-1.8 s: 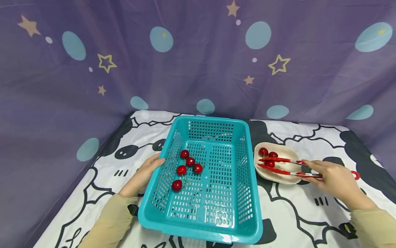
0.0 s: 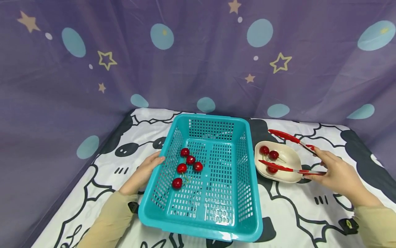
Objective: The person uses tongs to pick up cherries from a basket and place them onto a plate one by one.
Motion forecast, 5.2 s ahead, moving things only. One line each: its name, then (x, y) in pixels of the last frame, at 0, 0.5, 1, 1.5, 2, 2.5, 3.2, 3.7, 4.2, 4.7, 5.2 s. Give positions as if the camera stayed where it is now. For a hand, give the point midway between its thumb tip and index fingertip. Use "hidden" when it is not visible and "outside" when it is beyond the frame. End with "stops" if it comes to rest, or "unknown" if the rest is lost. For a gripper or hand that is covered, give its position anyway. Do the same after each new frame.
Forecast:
red kitchen tongs: (307, 159) (305, 155) (299, 144) (275, 140) (253, 143) (238, 146) (231, 154) (227, 157) (225, 158) stops
right hand: (305, 162) (303, 158) (296, 147) (274, 143) (252, 144) (234, 148) (227, 156) (224, 159) (223, 162) stops

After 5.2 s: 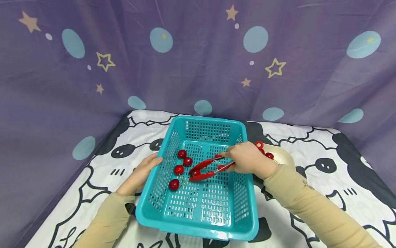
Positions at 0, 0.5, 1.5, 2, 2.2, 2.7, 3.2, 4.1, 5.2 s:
red kitchen tongs: (221, 162) (222, 160) (232, 154) (239, 149) (244, 147) (256, 144) (276, 142) (296, 153) (293, 157)
red cherry: (196, 173) (196, 171) (202, 160) (206, 153) (210, 149) (221, 143) (238, 137) (259, 145) (259, 156)
right hand: (219, 164) (220, 161) (229, 155) (236, 151) (241, 149) (255, 146) (273, 145) (295, 156) (291, 161)

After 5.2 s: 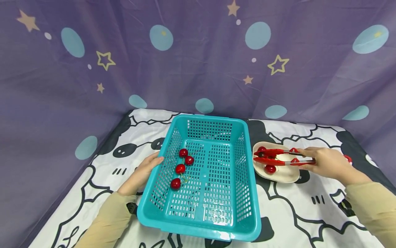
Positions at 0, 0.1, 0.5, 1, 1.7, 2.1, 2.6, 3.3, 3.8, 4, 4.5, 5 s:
red kitchen tongs: (296, 156) (296, 155) (296, 155) (297, 157) (300, 154) (306, 140) (283, 131) (237, 139) (225, 144) (223, 147) (217, 150) (217, 152)
right hand: (294, 160) (293, 159) (293, 159) (294, 159) (298, 157) (303, 143) (280, 133) (233, 141) (223, 146) (219, 148) (214, 151) (215, 154)

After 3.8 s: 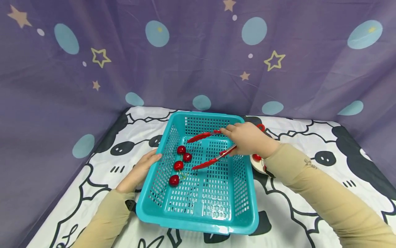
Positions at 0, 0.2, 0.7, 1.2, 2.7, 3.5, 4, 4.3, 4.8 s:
red kitchen tongs: (223, 141) (220, 144) (215, 146) (215, 148) (226, 141) (241, 140) (255, 141) (268, 140) (287, 143)
red cherry: (187, 158) (187, 158) (187, 158) (190, 162) (195, 148) (206, 143) (219, 141) (230, 139) (248, 139)
right hand: (221, 143) (217, 145) (212, 148) (213, 151) (223, 142) (238, 143) (254, 144) (267, 144) (286, 147)

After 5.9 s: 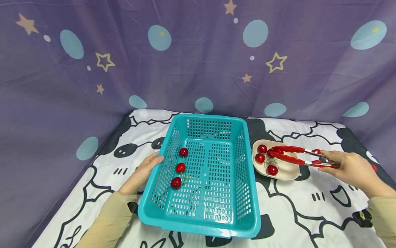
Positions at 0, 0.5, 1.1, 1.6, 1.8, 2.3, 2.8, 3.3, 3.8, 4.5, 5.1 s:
red kitchen tongs: (317, 158) (313, 162) (313, 162) (316, 159) (316, 160) (313, 149) (293, 137) (270, 132) (245, 130) (219, 132) (208, 137)
red cherry: (277, 152) (276, 160) (280, 163) (281, 168) stops
right hand: (316, 162) (311, 166) (312, 166) (315, 163) (314, 165) (310, 153) (291, 140) (268, 134) (244, 133) (216, 133) (205, 141)

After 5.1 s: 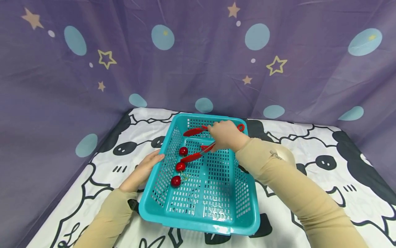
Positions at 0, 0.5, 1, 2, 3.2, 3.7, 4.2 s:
red kitchen tongs: (209, 137) (207, 139) (206, 142) (209, 135) (229, 133) (247, 136) (261, 136)
red cherry: (183, 152) (183, 152) (187, 154) (189, 146) (199, 137) (214, 135) (226, 133)
right hand: (206, 141) (205, 142) (204, 146) (206, 140) (226, 136) (246, 138) (260, 140)

